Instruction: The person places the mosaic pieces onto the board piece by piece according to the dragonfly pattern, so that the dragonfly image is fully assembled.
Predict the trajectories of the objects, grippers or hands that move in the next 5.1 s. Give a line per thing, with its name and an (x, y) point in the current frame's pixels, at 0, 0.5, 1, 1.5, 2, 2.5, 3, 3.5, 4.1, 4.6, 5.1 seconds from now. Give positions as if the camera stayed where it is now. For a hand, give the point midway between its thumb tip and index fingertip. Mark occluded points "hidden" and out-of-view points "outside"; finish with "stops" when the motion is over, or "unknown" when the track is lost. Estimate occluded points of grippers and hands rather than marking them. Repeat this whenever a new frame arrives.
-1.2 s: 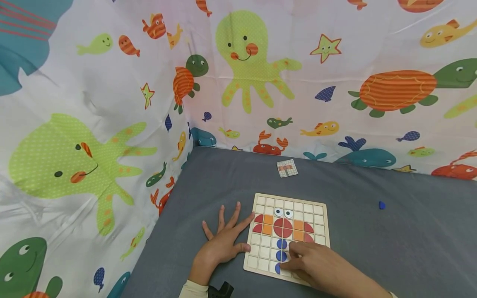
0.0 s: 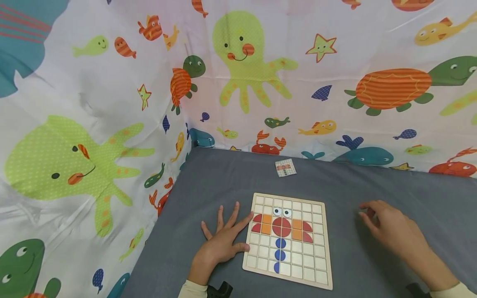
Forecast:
blue semicircle mosaic piece: (380, 203) (380, 203) (379, 199) (364, 199) (313, 230) (291, 266) (284, 269) (282, 268) (282, 268) (281, 267) hidden
right hand: (358, 212) (379, 207) (379, 202) (363, 203) (317, 236) (292, 272) (285, 277) (284, 275) stops

